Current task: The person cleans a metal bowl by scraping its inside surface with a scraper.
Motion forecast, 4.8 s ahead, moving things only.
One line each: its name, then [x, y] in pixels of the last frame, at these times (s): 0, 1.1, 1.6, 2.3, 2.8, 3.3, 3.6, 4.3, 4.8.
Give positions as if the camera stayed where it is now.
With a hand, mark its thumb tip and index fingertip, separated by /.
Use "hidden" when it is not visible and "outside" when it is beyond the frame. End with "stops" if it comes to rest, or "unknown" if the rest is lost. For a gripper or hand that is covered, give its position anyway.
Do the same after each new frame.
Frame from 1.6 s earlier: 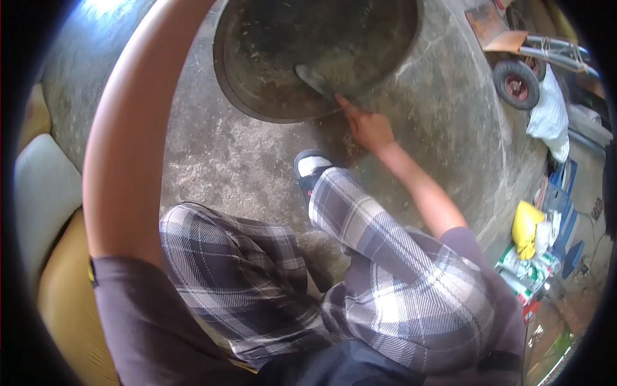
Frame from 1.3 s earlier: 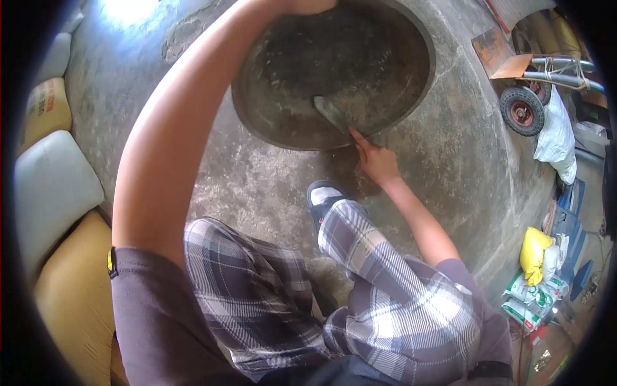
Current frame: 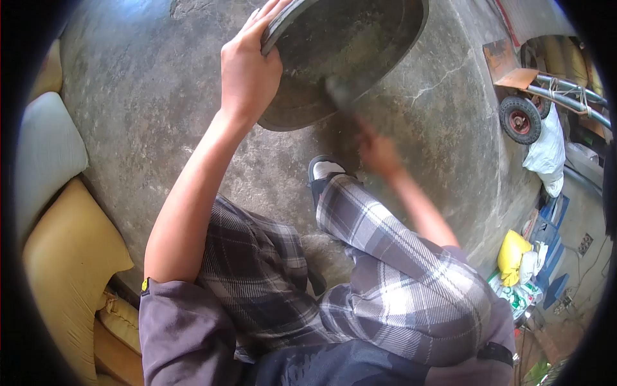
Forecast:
large dark metal bowl: [337, 46] [332, 47] [339, 48] [315, 41] [329, 47] [329, 48] [338, 55] [328, 52] [330, 56]
grey brush-like scraper: [344, 100] [373, 69] [352, 84] [327, 89] [331, 86] [335, 97] [310, 105] [352, 90] [317, 113]
left hand: [264, 42]/outside [258, 75]/[258, 35] [257, 80]/[256, 38] [253, 97]/[244, 76] [262, 101]/[255, 82] [262, 103]/[258, 86] [266, 104]/[260, 86] [260, 105]/[247, 77] [261, 72]/[245, 38]
right hand: [368, 130]/[367, 109] [382, 106]/[380, 87] [361, 118]/[361, 97] [343, 118]/[339, 97] [353, 122]/[346, 100] [353, 130]/[350, 110] [328, 141]/[324, 119] [351, 124]/[351, 104] [335, 148]/[332, 125]

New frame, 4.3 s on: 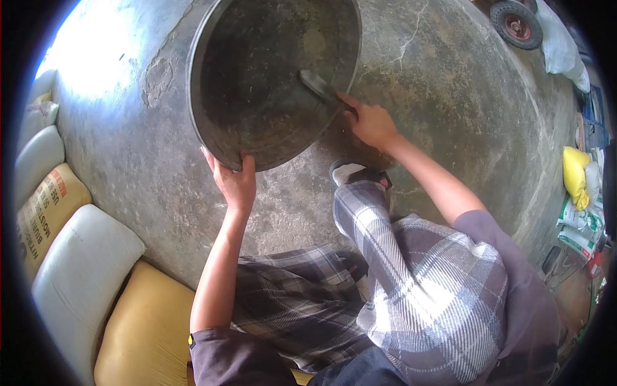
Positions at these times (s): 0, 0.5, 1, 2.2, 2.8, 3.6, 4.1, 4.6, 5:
large dark metal bowl: [275, 72] [270, 79] [259, 98] [216, 84] [252, 84] [258, 88] [249, 98] [251, 100] [238, 93]
grey brush-like scraper: [323, 90] [303, 129] [321, 80] [297, 107] [278, 141] [311, 112] [328, 91] [336, 68] [334, 98]
left hand: [243, 153]/[220, 136] [217, 135]/[190, 114] [197, 74]/[203, 29] [174, 70]/[176, 16] [190, 109]/[175, 79] [200, 90]/[193, 45] [203, 81]/[198, 14] [202, 84]/[207, 1] [203, 79]/[202, 10]
right hand: [339, 124]/[330, 103] [335, 153]/[323, 133] [359, 119]/[343, 94] [326, 128]/[315, 108] [314, 151]/[302, 130] [344, 132]/[335, 112] [357, 125]/[346, 112] [369, 94]/[356, 76] [371, 117]/[356, 99]

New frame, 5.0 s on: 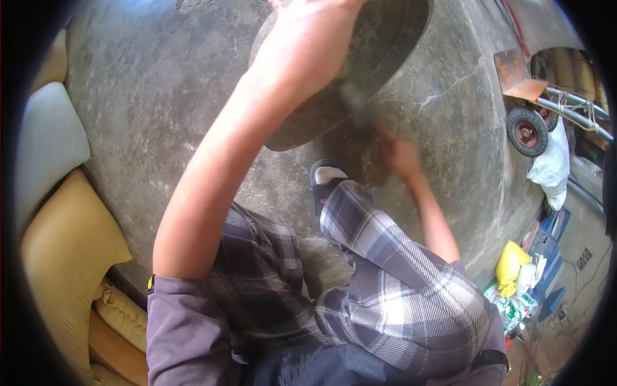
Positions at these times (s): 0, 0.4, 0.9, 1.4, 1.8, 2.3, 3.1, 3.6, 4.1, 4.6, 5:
large dark metal bowl: [345, 56] [339, 49] [325, 55] [312, 59] [302, 53] [295, 51] [323, 26] [339, 42] [335, 42] [343, 46] [348, 53]
grey brush-like scraper: [361, 106] [319, 145] [356, 103] [361, 105] [384, 83] [399, 64] [369, 86] [362, 89] [307, 108] [320, 117] [367, 101]
left hand: [327, 19]/outside [338, 13]/outside [312, 17]/outside [292, 23]/outside [231, 41]/[225, 5] [215, 71]/[195, 60] [247, 43]/[246, 16] [257, 75]/[253, 27] [250, 70]/[247, 36] [260, 75]/[258, 28] [261, 69]/[262, 25]
right hand: [382, 139]/[379, 118] [336, 165]/[331, 142] [370, 137]/[370, 116] [362, 141]/[364, 119] [390, 115]/[396, 94] [401, 103]/[412, 80] [376, 125]/[381, 100] [372, 123]/[370, 103] [335, 140]/[332, 117] [341, 147]/[341, 123] [376, 132]/[379, 110]

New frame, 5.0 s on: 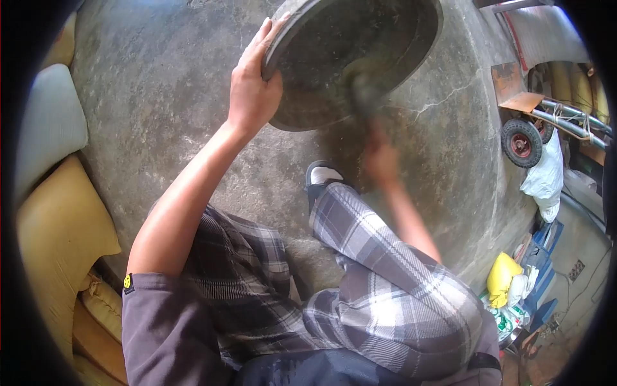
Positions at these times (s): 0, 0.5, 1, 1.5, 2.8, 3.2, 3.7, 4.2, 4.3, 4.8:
large dark metal bowl: [352, 52] [350, 50] [347, 43] [345, 50] [299, 43] [357, 45] [331, 47] [320, 46] [314, 48] [333, 40]
grey brush-like scraper: [366, 104] [351, 105] [345, 119] [346, 121] [331, 101] [332, 107] [368, 91] [311, 109] [354, 80] [374, 86]
left hand: [268, 63]/[274, 20] [266, 67]/[275, 22] [266, 66]/[273, 20] [251, 71]/[254, 42] [257, 113]/[254, 117] [296, 6]/outside outside [251, 21]/outside [244, 32]/outside [274, 29]/outside
right hand: [373, 135]/[377, 113] [374, 134]/[374, 112] [370, 148]/[366, 127] [360, 155]/[359, 132] [355, 141]/[348, 117] [354, 148]/[348, 122] [389, 131]/[383, 105] [344, 134]/[338, 115] [369, 115]/[367, 99] [373, 126]/[373, 106]

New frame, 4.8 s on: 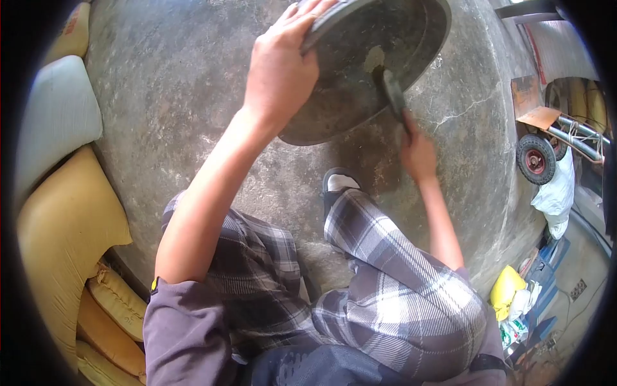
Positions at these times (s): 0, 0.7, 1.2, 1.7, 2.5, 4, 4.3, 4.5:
large dark metal bowl: [362, 58] [377, 68] [376, 70] [371, 75] [390, 78] [393, 72] [377, 66] [367, 63]
grey brush-like scraper: [396, 98] [320, 125] [346, 116] [370, 111] [327, 128] [374, 124] [379, 115] [382, 109]
left hand: [301, 42]/outside [292, 60]/[309, 20] [291, 72]/[296, 34] [298, 70]/[291, 41] [316, 68]/[314, 36] [330, 28]/outside unknown
right hand: [392, 138]/[394, 118] [347, 158]/[348, 133] [363, 149]/[363, 128] [373, 146]/[375, 125] [349, 163]/[349, 137] [392, 168]/[389, 139] unknown

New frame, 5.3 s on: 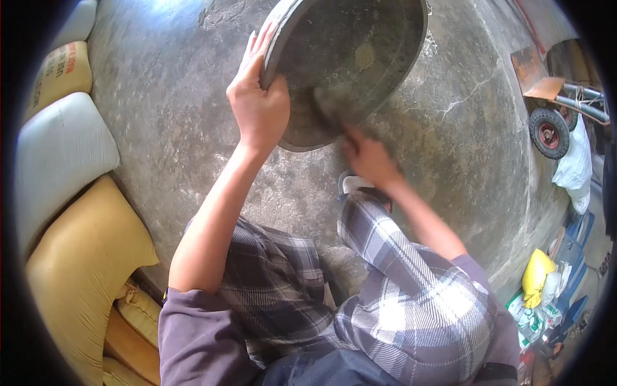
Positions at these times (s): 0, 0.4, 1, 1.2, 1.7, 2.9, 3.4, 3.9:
large dark metal bowl: [345, 60] [361, 64] [352, 72] [353, 76] [345, 75] [349, 81] [339, 69] [323, 67]
grey brush-like scraper: [332, 110] [341, 110] [363, 102] [343, 120] [341, 124] [297, 112] [334, 125] [359, 113]
left hand: [270, 79]/[270, 37] [290, 82]/[291, 37] [273, 98]/[269, 58] [275, 96]/[272, 56] [260, 92]/[253, 58] [283, 88]/[275, 75] [257, 84]/[251, 75] outside
right hand: [360, 140]/[359, 118] [356, 143]/[358, 115] [373, 141]/[374, 117] [364, 151]/[365, 129] [367, 157]/[363, 134] [331, 150]/[327, 128] [349, 162]/[346, 135] [384, 150]/[375, 123]

